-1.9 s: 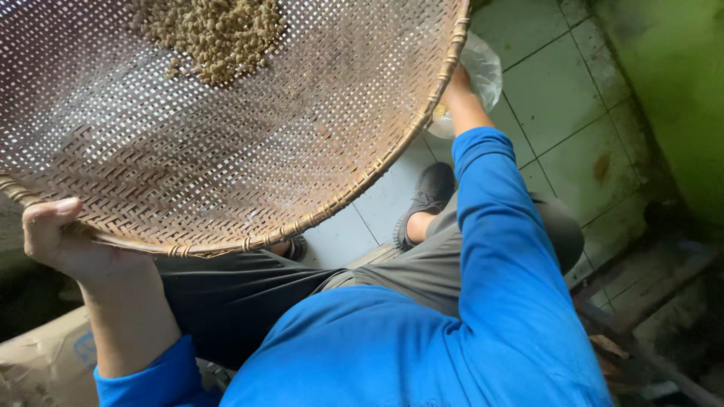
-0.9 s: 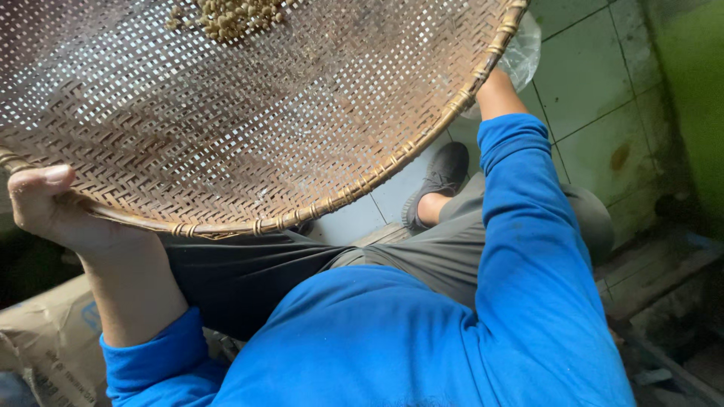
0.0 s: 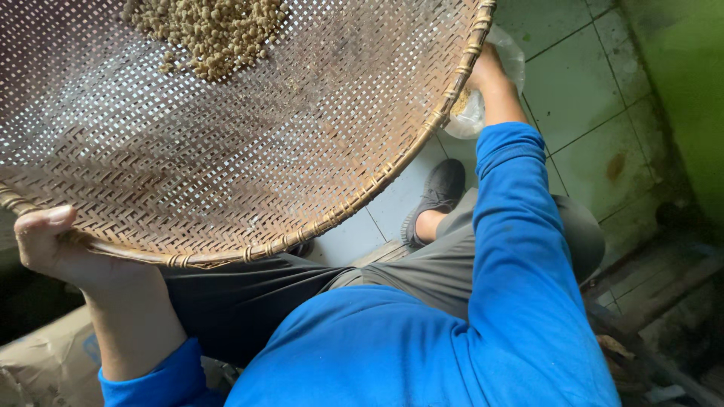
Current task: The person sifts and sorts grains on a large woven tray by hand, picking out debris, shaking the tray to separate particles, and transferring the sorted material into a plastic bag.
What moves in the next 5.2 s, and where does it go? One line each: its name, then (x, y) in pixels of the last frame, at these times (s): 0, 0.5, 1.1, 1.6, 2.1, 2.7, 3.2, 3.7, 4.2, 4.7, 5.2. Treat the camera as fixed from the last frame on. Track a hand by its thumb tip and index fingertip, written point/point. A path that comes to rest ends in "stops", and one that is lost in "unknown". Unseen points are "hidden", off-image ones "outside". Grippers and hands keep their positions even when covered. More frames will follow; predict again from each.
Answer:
round woven bamboo sieve tray: (215, 57) (216, 48) (238, 67) (201, 40) (185, 60) (123, 63) (91, 58) (61, 75) (147, 93) (264, 72) (355, 59)
clear plastic bag of bran: (489, 79) (494, 85) (518, 87) (498, 86) (484, 80) (464, 81) (460, 69) (440, 65) (456, 138) stops
pile of coarse tan grains: (209, 32) (214, 21) (219, 41) (169, 41) (174, 76) (111, 72) (66, 60) (39, 75) (127, 90) (282, 58) (382, 37)
left hand: (48, 219)/(66, 197) (62, 209)/(74, 177) (73, 224)/(62, 163) (78, 221)/(85, 206) (109, 223)/(117, 215) (70, 243)/(72, 208) (39, 250)/(40, 219) (10, 271)/(4, 224) (63, 271)/(66, 257) (144, 239)/(148, 163) (298, 205)/(308, 152)
right hand: (455, 63)/(461, 47) (417, 69)/(423, 53) (434, 56)/(443, 37) (425, 44)/(437, 20) (422, 46)/(436, 18) (441, 77)/(448, 71) (488, 63)/(494, 50) (477, 67)/(482, 15) outside/(421, 53) (500, 120)/(478, 114) (585, 221)/(558, 171)

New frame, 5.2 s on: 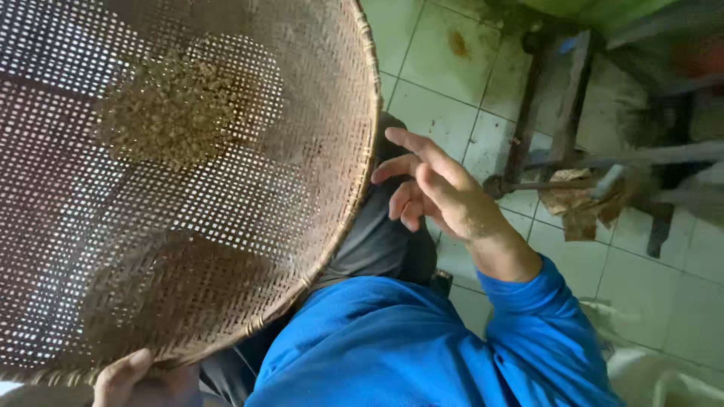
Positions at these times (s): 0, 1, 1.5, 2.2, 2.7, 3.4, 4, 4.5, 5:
round woven bamboo sieve tray: (158, 141) (344, 128) (258, 139) (208, 144) (165, 199) (171, 211) (164, 207) stops
pink plastic basin: hidden (34, 317) (22, 332) (50, 235) (170, 201) stops
pile of coarse tan grains: (172, 111) (388, 114) (306, 127) (265, 102) (199, 175) (193, 193) (186, 220) (187, 179) (194, 189)
left hand: (179, 301)/(172, 244) (133, 276)/(118, 281) (136, 294)/(123, 289) (42, 277)/(45, 259) outside (84, 298)/(23, 295) (80, 237)/(92, 222) (74, 247)/(79, 206) (73, 252)/(126, 213)
right hand: (420, 169)/(390, 138) (490, 255)/(503, 207) (423, 263)/(410, 216) (418, 264)/(412, 184) (324, 212)/(290, 198) (252, 181)/(262, 160) (102, 237)/(88, 231) (90, 229)/(71, 215) (146, 239)/(126, 220)

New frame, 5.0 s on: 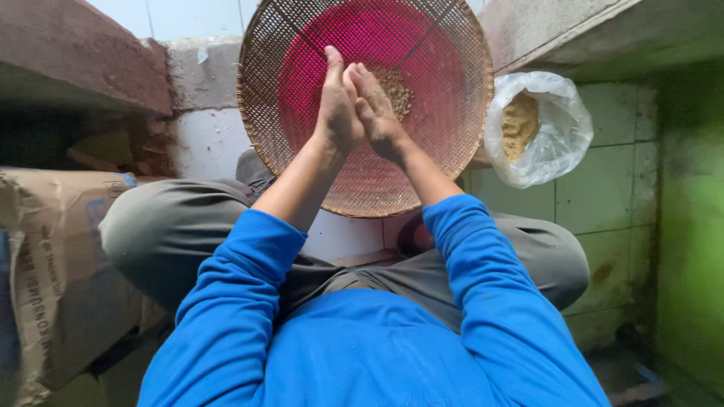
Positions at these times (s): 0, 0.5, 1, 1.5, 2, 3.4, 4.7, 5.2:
pile of coarse tan grains: (389, 93) (389, 93) (389, 93) (389, 93) (389, 93) (373, 91) (372, 99) (366, 82)
left hand: (321, 51)/(353, 61) (339, 70)/(323, 56) (342, 82)/(325, 63) (335, 74)/(320, 59) (330, 73)/(317, 64) (325, 64)/(321, 68) (328, 62)/(323, 67) (330, 68)/(325, 67)
right hand: (359, 96)/(357, 68) (529, 102)/(525, 114) (504, 104)/(503, 116) (495, 123)/(495, 135) (569, 95)/(558, 105) (386, 74)/(395, 54) (388, 105)/(390, 84) (338, 95)/(349, 63)

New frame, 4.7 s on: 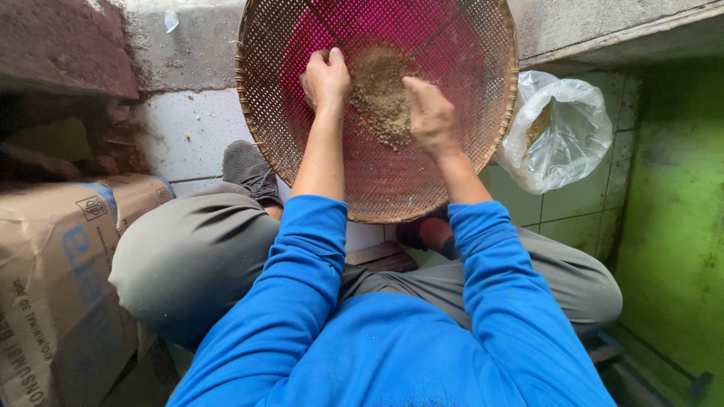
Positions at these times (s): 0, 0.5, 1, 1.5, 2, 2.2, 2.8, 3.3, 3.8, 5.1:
pile of coarse tan grains: (382, 96) (375, 74) (377, 92) (389, 94) (390, 90) (383, 83) (393, 95) (381, 86) (371, 84) (384, 88)
right hand: (405, 108)/(409, 84) (345, 89)/(362, 54) (391, 79)/(397, 74) (432, 70)/(424, 42) (343, 89)/(362, 52) (352, 97)/(353, 84) (464, 17)/(461, 3) (377, 134)/(418, 84) (366, 104)/(363, 92) (527, 113)/(539, 103)

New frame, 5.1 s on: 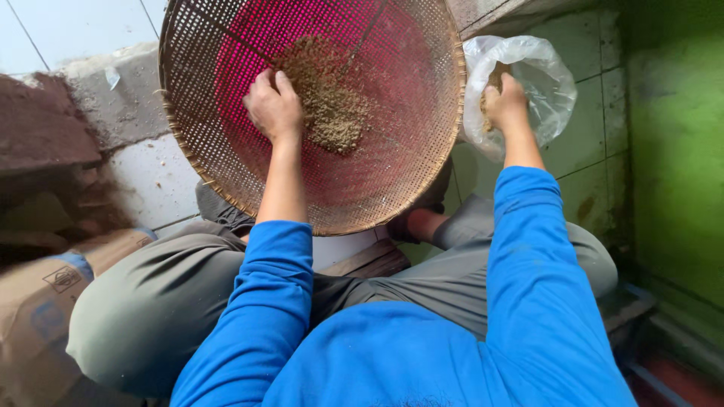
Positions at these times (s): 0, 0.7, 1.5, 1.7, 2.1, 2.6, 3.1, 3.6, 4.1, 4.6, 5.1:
left hand: (280, 72)/(270, 70) (282, 61)/(272, 64) (282, 61)/(273, 62) (281, 59)/(272, 62) (283, 60)/(272, 61) (284, 61)/(274, 62) (282, 61)/(271, 61) (285, 61)/(273, 59) (285, 60)/(274, 59) (293, 63)/(279, 58) (339, 119)/(322, 72)
right hand: (492, 85)/(503, 72) (483, 84)/(489, 81) (483, 86)/(499, 83) (483, 92)/(501, 88) (479, 96)/(505, 98) (479, 98)/(481, 106) (471, 100)/(477, 104) (462, 99)/(470, 100) (469, 102)/(473, 104) (489, 88)/(474, 85) (512, 85)/(503, 88)

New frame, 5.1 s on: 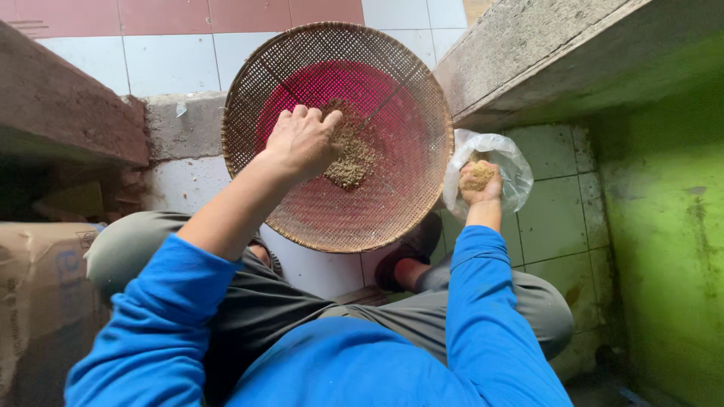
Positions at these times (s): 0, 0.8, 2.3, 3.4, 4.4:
handful of fine tan bran: (476, 176) (487, 177) (364, 124) (364, 119) hidden
left hand: (340, 147)/(334, 116) (305, 158)/(321, 123) (304, 142)/(314, 102) (299, 140)/(310, 103) (392, 173)/(404, 143)
right hand: (488, 160)/(481, 161) (499, 162)/(493, 163) (389, 91)/(379, 96) (356, 113)/(357, 108) (404, 130)/(355, 106)

